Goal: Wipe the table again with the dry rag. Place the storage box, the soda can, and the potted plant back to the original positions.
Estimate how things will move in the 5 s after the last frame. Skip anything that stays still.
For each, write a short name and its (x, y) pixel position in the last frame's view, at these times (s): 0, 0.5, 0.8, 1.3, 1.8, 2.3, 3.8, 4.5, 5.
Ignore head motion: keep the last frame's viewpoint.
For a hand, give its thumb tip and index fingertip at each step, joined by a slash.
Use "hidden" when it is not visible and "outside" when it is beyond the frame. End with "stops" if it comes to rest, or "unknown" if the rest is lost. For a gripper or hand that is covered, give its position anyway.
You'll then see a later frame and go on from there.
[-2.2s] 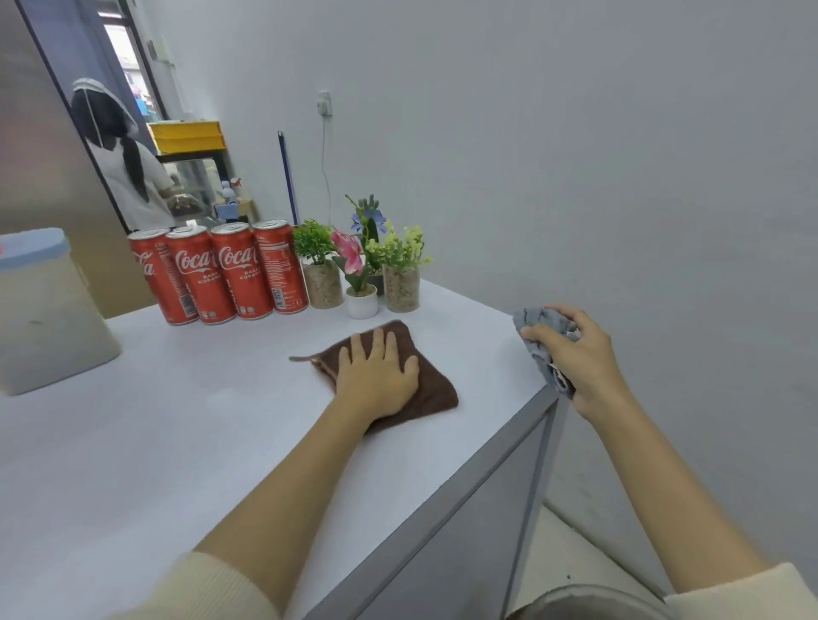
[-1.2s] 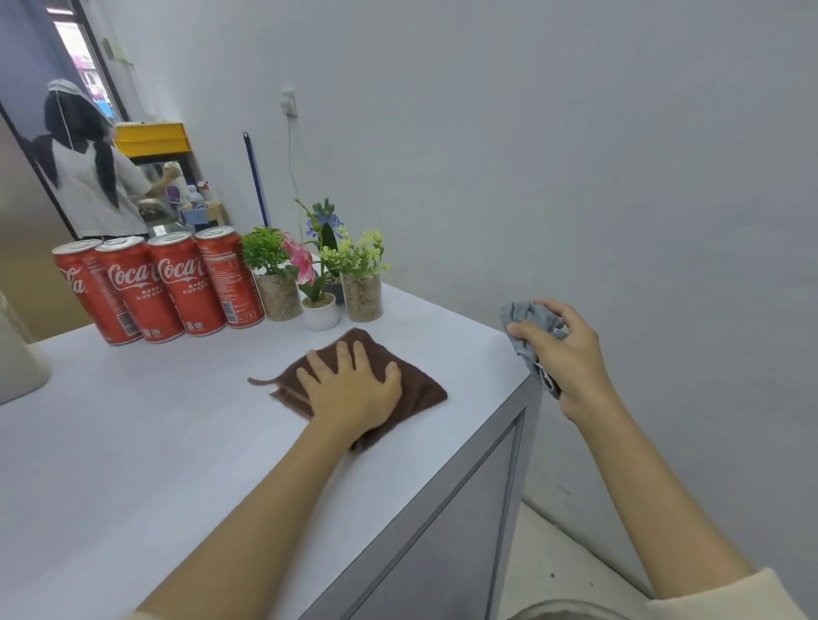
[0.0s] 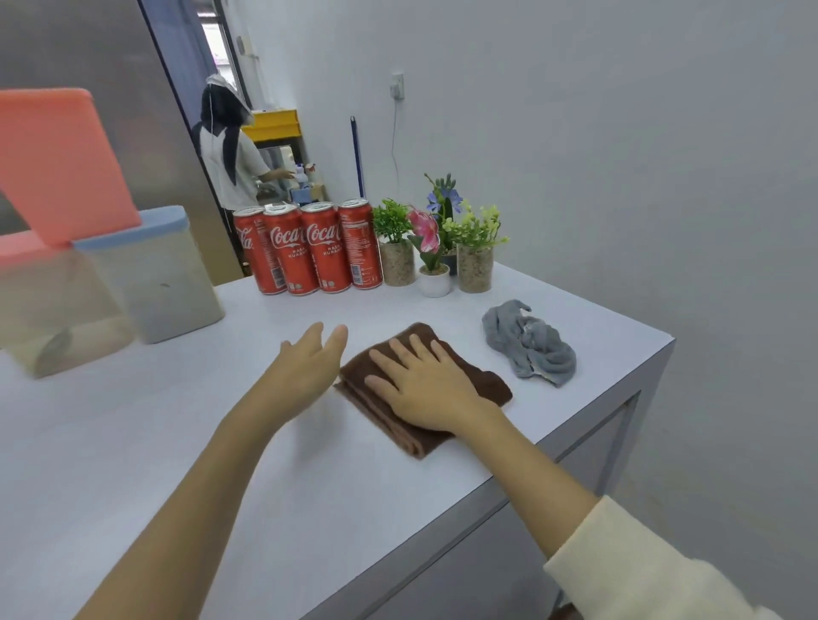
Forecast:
brown rag: (422, 390) (408, 380) (309, 367) stops
salmon pink storage box: (61, 166) (61, 166) (61, 166) (61, 166) (79, 161) (160, 206) (167, 301) stops
pink-lidded mocha container: (54, 307) (54, 307) (54, 307) (54, 307) (54, 307) (54, 307) outside outside outside
left hand: (343, 326)/(325, 318) (246, 370)/(246, 366) (168, 355)/(176, 348) outside (32, 168)/outside (117, 223)/(55, 150) outside outside outside
right hand: (368, 380)/(372, 347) (348, 375)/(356, 342) (279, 352)/(296, 312) (57, 195)/(110, 162) (64, 164)/(110, 137) (150, 221)/(218, 190) (18, 259)/(5, 227) outside outside

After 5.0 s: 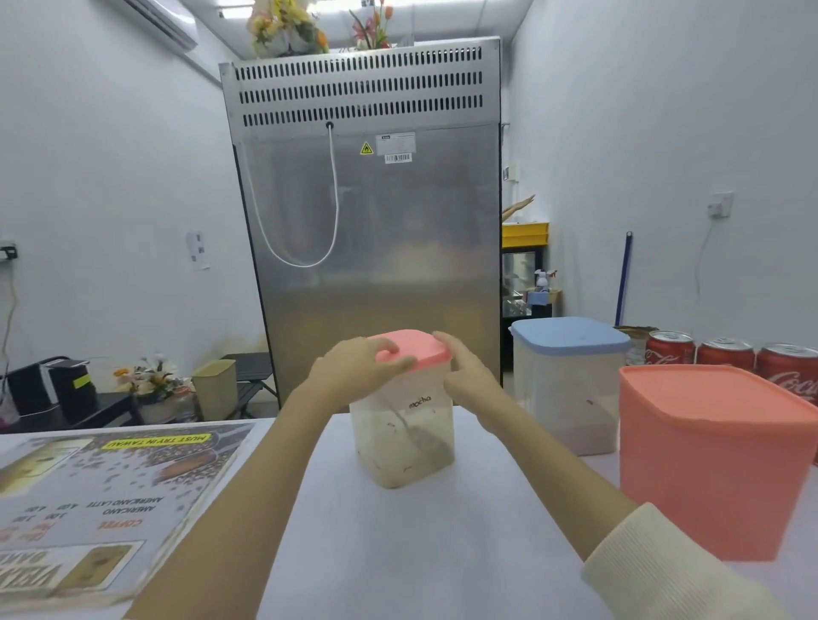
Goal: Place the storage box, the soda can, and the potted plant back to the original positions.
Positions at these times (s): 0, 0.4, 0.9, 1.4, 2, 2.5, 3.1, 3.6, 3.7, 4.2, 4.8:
salmon pink storage box: (716, 460) (716, 460) (716, 460) (716, 460) (716, 460) (716, 460) (716, 460) (716, 460) (716, 460) (741, 466) (529, 272)
pink-lidded mocha container: (404, 409) (358, 407) (356, 411) (344, 409) stops
blue-lidded latte container: (570, 386) (570, 386) (570, 386) (570, 386) (545, 389) (505, 396) (448, 401) (443, 402) stops
left hand: (409, 358)/(400, 352) (354, 349)/(349, 354) (351, 355)/(346, 356) (411, 318)/(403, 320) (509, 327)/(507, 338) (511, 361)/(516, 343) (438, 370)/(406, 333) (442, 360)/(407, 329) (471, 347)/(435, 308) (752, 466)/(648, 354) (518, 231)/(502, 202)
right hand: (455, 376)/(433, 331) (376, 395)/(376, 347) (378, 393)/(380, 346) (469, 354)/(485, 298) (615, 326)/(614, 338) (534, 345)/(534, 359) (485, 343)/(466, 338) (480, 333)/(473, 317) (503, 318)/(498, 298) (735, 374)/(747, 351) (554, 232)/(569, 200)

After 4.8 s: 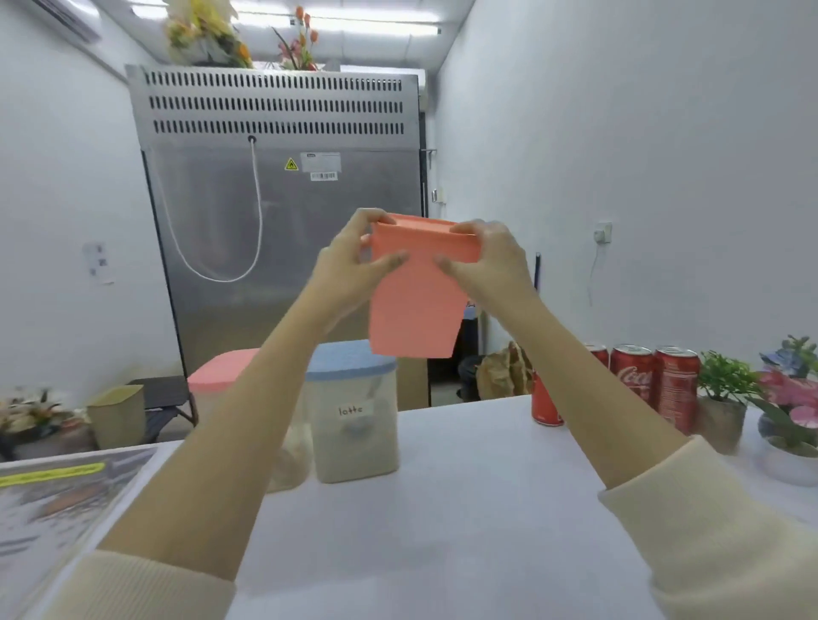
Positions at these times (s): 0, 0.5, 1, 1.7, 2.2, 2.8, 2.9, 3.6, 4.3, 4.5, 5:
brown rag: (731, 492) (731, 492) (731, 492) (731, 492) outside (661, 572) (605, 539) (481, 421) (483, 434) (482, 440) (457, 451)
salmon pink storage box: (419, 286) (289, 302) stops
left hand: (408, 250)/(395, 226) (262, 258)/(256, 239) (248, 258)/(227, 215) (559, 465)/(531, 415) (703, 520)/(636, 459) (507, 507)/(485, 460) (480, 492)/(466, 449) (445, 463)/(446, 421) (419, 346)/(437, 323) (399, 337)/(393, 336) (391, 340)/(391, 358)
right hand: (438, 252)/(452, 225) (306, 284)/(330, 233) (335, 279)/(360, 229) (626, 429)/(617, 421) (776, 586)/(732, 536) (531, 522)/(519, 489) (502, 502)/(495, 472) (449, 410)/(455, 398) (444, 422)/(458, 406) (443, 427)/(460, 409) (417, 443)/(420, 420)

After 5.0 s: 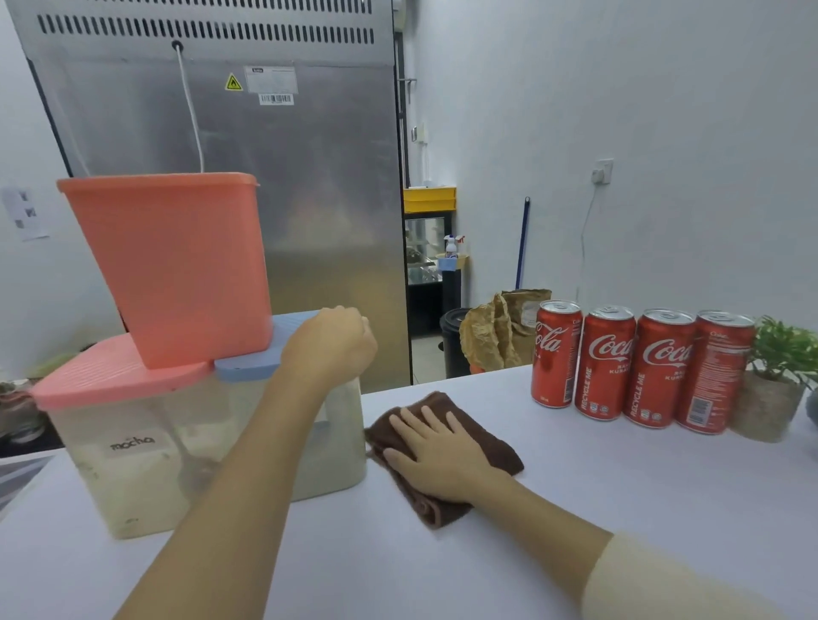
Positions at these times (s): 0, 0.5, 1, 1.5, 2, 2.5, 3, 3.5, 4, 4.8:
brown rag: (441, 458) (444, 462) (454, 415) (481, 406) (449, 488) (608, 494) outside (670, 552) stops
red Coca-Cola can: (556, 354) (556, 354) (556, 354) (556, 354) (556, 354) (556, 354) (556, 354) (556, 354) (558, 355) (441, 379)
red Coca-Cola can: (605, 363) (605, 363) (605, 363) (605, 363) (605, 363) (605, 363) (605, 363) (605, 363) (605, 366) (513, 427)
left hand: (350, 314)/(349, 338) (349, 325)/(351, 339) (347, 322)/(351, 338) (349, 324)/(354, 335) (349, 332)/(350, 338) (442, 343)/(423, 343) (591, 394)/(573, 381) (571, 349)/(565, 303) (584, 363)/(573, 309) (457, 376)/(440, 324)
right hand: (390, 441)/(395, 408) (391, 449)/(388, 417) (412, 396)/(426, 377) (438, 385)/(467, 369) (389, 475)/(390, 436) (548, 468)/(553, 430) (650, 536)/(649, 479) (601, 339)/(607, 325) (603, 336)/(607, 307) (489, 408)/(472, 338)

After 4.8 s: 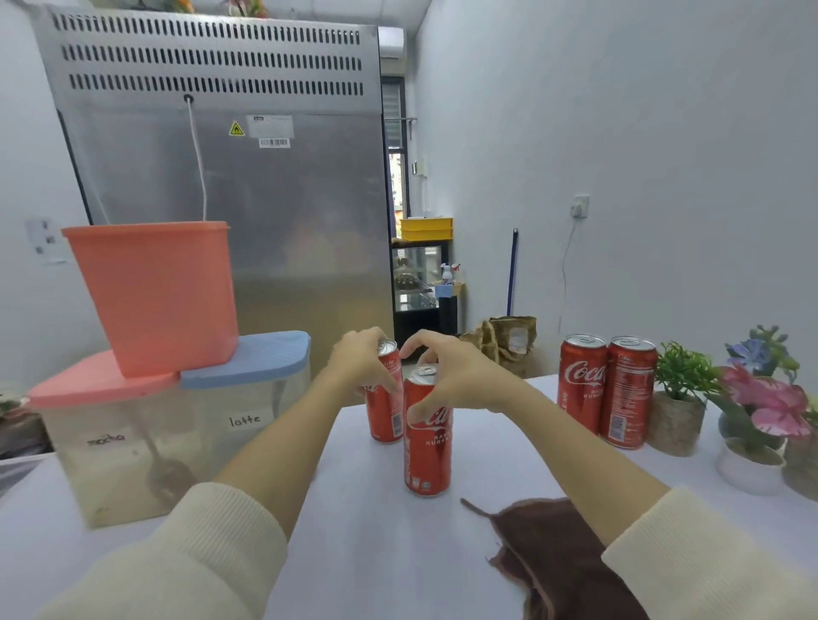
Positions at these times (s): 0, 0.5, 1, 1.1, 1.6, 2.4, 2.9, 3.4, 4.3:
red Coca-Cola can: (385, 394) (358, 387) (355, 356) (353, 356) (356, 356) stops
red Coca-Cola can: (428, 432) (384, 422) (365, 421) (366, 420) (371, 409) stops
red Coca-Cola can: (583, 385) (583, 385) (583, 385) (583, 385) (583, 385) (580, 390) (496, 362) (422, 381) (424, 343)
red Coca-Cola can: (628, 392) (628, 392) (628, 392) (628, 392) (628, 392) (622, 400) (555, 391) (447, 417) (451, 417)
left hand: (398, 391)/(389, 345) (363, 359)/(368, 325) (364, 346)/(376, 340) (361, 347)/(375, 336) (420, 326)/(445, 305) (605, 388)/(575, 351) (522, 349)/(500, 305) (439, 360)/(425, 336) (476, 310)/(459, 279)
right hand: (408, 415)/(401, 356) (359, 430)/(375, 360) (345, 431)/(370, 358) (345, 431)/(371, 357) (485, 387)/(477, 344) (604, 384)/(608, 347) (542, 370)/(554, 329) (427, 394)/(438, 354) (481, 445)/(499, 386)

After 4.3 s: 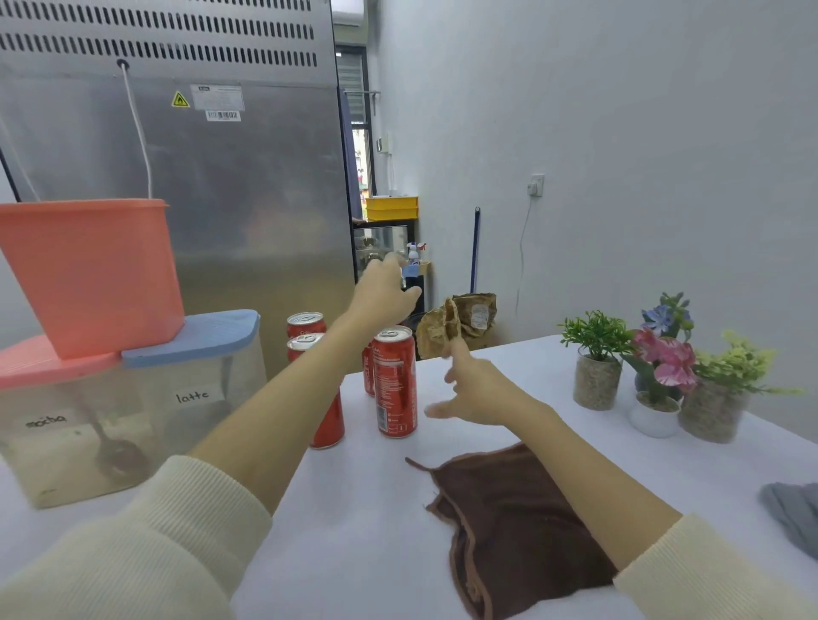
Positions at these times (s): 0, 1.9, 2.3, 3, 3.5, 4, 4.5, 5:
brown rag: (518, 531) (443, 417) (439, 410) (526, 435) (502, 418) (440, 396) (469, 402) (534, 444)
left hand: (418, 284)/(403, 255) (405, 333)/(397, 324) (407, 330)/(408, 317) (407, 331)/(410, 327) (406, 331)/(409, 326) (408, 331)/(416, 319) (409, 332)/(417, 323) (425, 322)/(415, 323)
right hand: (420, 408)/(440, 355) (414, 396)/(413, 383) (413, 390)/(410, 381) (516, 409)/(522, 392) (481, 387)/(503, 379) (409, 377)/(408, 365) (444, 388)/(452, 371) (524, 423)/(525, 400)

